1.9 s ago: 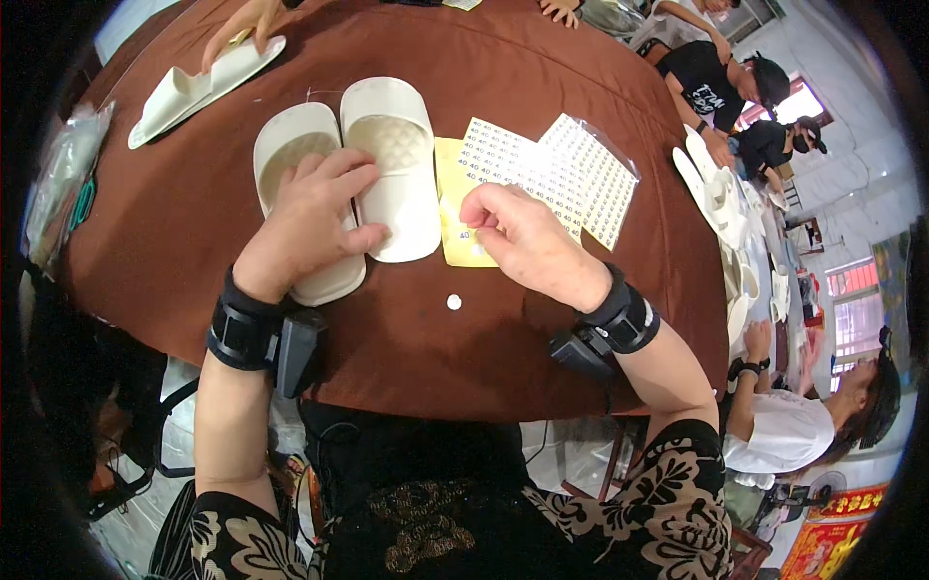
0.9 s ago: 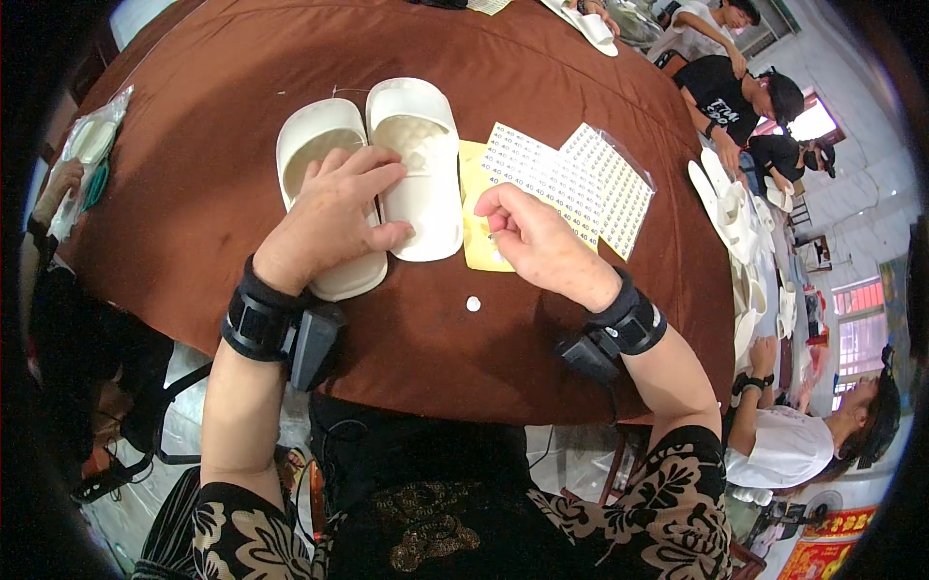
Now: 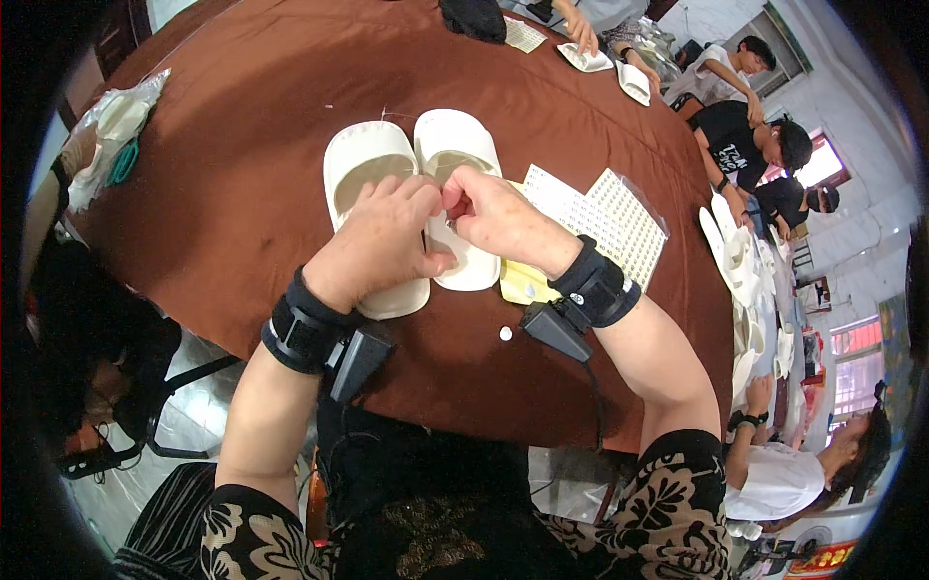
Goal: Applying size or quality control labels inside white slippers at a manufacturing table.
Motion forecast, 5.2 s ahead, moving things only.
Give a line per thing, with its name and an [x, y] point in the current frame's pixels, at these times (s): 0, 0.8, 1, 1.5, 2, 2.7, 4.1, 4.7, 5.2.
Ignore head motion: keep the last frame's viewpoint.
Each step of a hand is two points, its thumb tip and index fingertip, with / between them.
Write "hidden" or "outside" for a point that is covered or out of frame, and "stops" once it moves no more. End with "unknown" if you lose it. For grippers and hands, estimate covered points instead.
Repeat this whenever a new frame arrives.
white slipper: [374, 215] [374, 215] [374, 215] [374, 215] [374, 215] [374, 214] [669, 58] [784, 195] [755, 264]
white slipper: [459, 196] [459, 196] [459, 196] [459, 196] [459, 196] [446, 199] [606, 105] [726, 203] [740, 247]
left hand: [435, 259]/[436, 208] [431, 253]/[428, 210] [451, 259]/[455, 213] [455, 237]/[457, 208] [342, 133]/[339, 126] [353, 154]/[350, 150] [315, 123]/[295, 109] [318, 136]/[301, 110] [318, 139]/[305, 111]
right hand: [461, 220]/[452, 202] [453, 207]/[456, 192] [466, 209]/[470, 198] [469, 210]/[471, 197] [439, 203]/[423, 181] [439, 162]/[446, 122] [685, 48]/[711, 54] [817, 208]/[812, 217] [754, 283]/[761, 288]

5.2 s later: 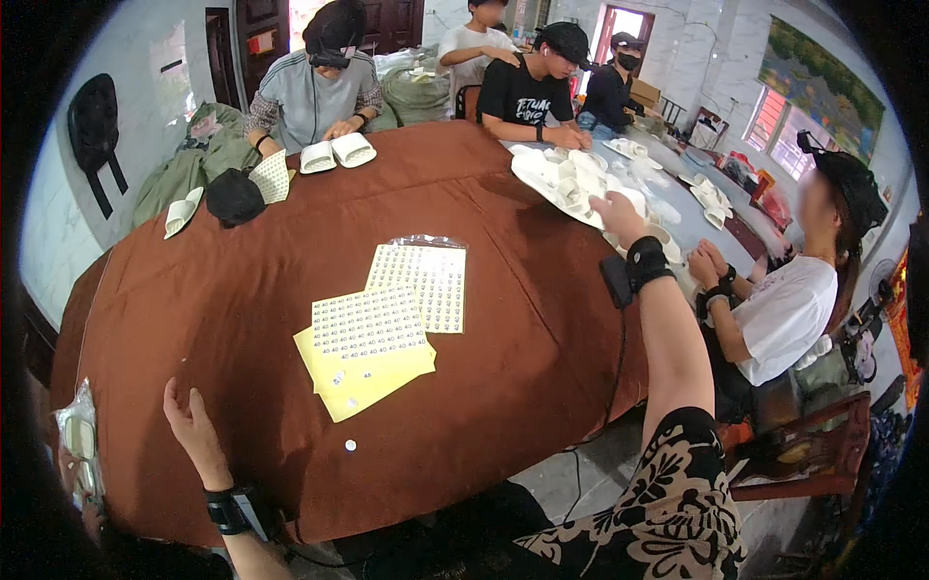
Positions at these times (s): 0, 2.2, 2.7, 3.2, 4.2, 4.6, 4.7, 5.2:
white slipper: hidden hidden hidden hidden hidden [138, 356] [138, 356] [161, 353]
white slipper: hidden hidden hidden hidden hidden [163, 315] [163, 315] [184, 320]
right hand: [590, 198]/[607, 193] [810, 480]/[870, 432] [561, 360]/[578, 130] [546, 224]/[525, 125] [558, 151]/[527, 124] [591, 167]/[575, 145] [557, 160]/[541, 156] [539, 154]/[493, 103]

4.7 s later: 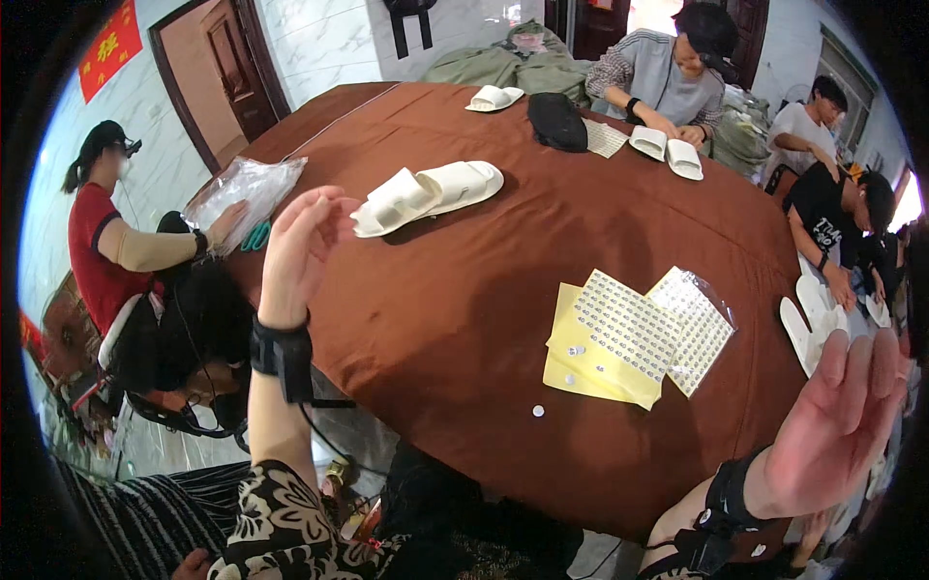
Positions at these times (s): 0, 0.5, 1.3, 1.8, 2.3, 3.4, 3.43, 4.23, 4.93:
white slipper: [395, 204] [437, 200] [442, 256] [507, 275] [550, 258] [616, 275] [611, 269] [538, 280] [538, 280]
white slipper: [457, 186] [483, 193] [476, 217] [532, 223] [482, 199] [432, 266] [435, 265] [438, 284] [438, 284]
left hand: [338, 205]/[355, 199] [423, 222]/[415, 182] [440, 248]/[475, 259] [508, 283]/[529, 284] [436, 233]/[462, 254] [384, 178]/[411, 178] [390, 177]/[417, 177] [456, 347]/[467, 304] [456, 348]/[465, 311]
right hand: [894, 380]/[894, 372] [887, 359]/[888, 289] [517, 369]/[532, 285] [501, 368]/[537, 287] [600, 307]/[578, 269] [652, 187]/[650, 170] [641, 177]/[640, 157] [629, 340]/[623, 332] [618, 372]/[612, 360]

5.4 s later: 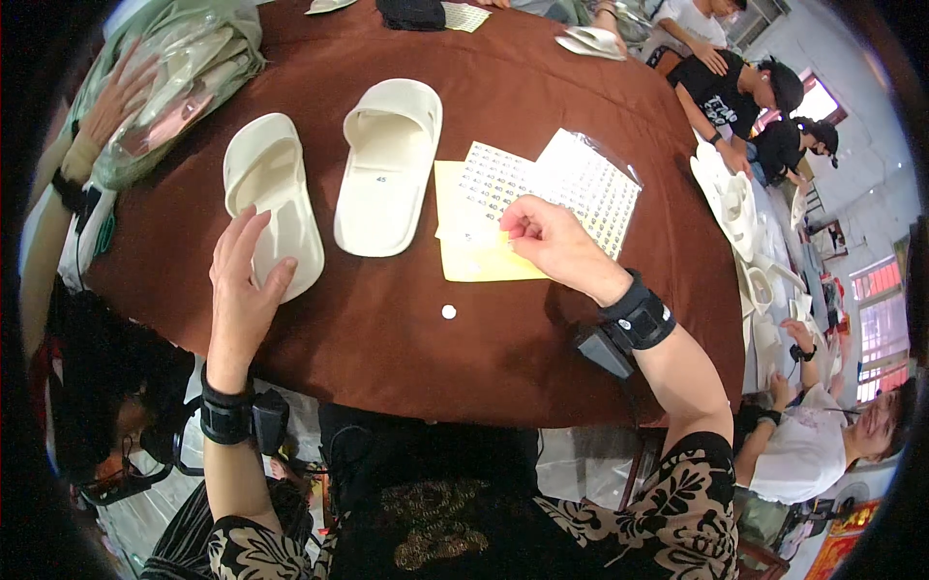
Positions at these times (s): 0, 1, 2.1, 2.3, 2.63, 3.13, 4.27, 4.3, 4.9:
small round size sticker: [511, 239] [303, 222] [312, 217] [303, 219] hidden hidden hidden hidden [300, 219]
left hand: [279, 265]/[259, 212] [305, 275]/[273, 230] [301, 271]/[298, 222] [301, 278]/[299, 231] [301, 276]/[296, 224] [281, 277]/[284, 224] [301, 264]/[276, 220] [298, 265]/[271, 222] [293, 262]/[262, 223]
right hand: [513, 242]/[506, 231] [307, 207]/[297, 200] [305, 201]/[300, 190] [301, 204]/[293, 192] [297, 202]/[294, 195] [293, 218]/[282, 203] [297, 196]/[297, 190] [296, 198]/[297, 193] [395, 120]/[398, 104]

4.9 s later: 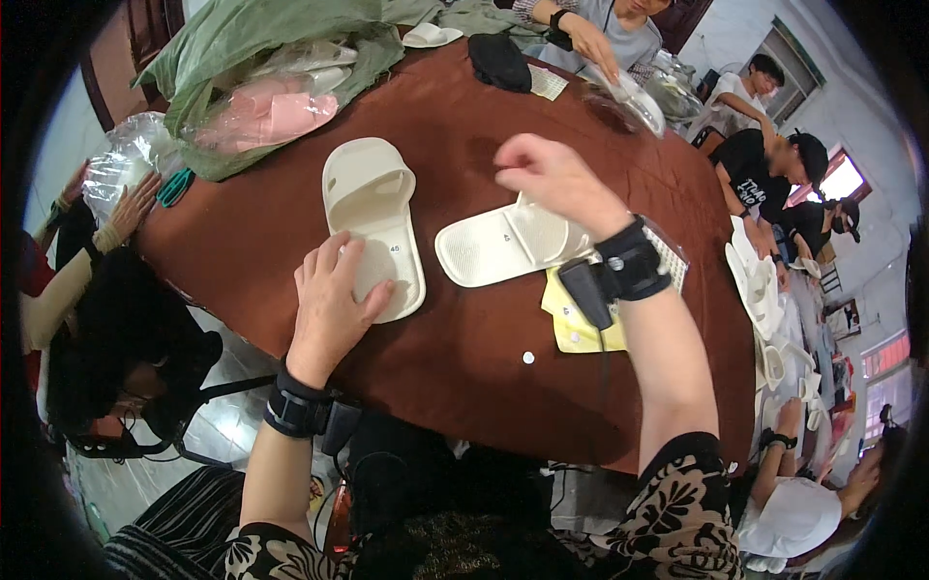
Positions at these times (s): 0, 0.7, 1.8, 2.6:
white slipper: [515, 239] [536, 205] [461, 255] [401, 227]
white slipper: [373, 228] [374, 229] [363, 225] [349, 202]
left hand: [382, 286]/[358, 243] [360, 262]/[347, 224] [347, 218]/[322, 201] [349, 222]/[330, 191]
right hand: [502, 179]/[504, 164] [599, 163]/[595, 130] [558, 256]/[535, 225] [448, 243]/[441, 205]

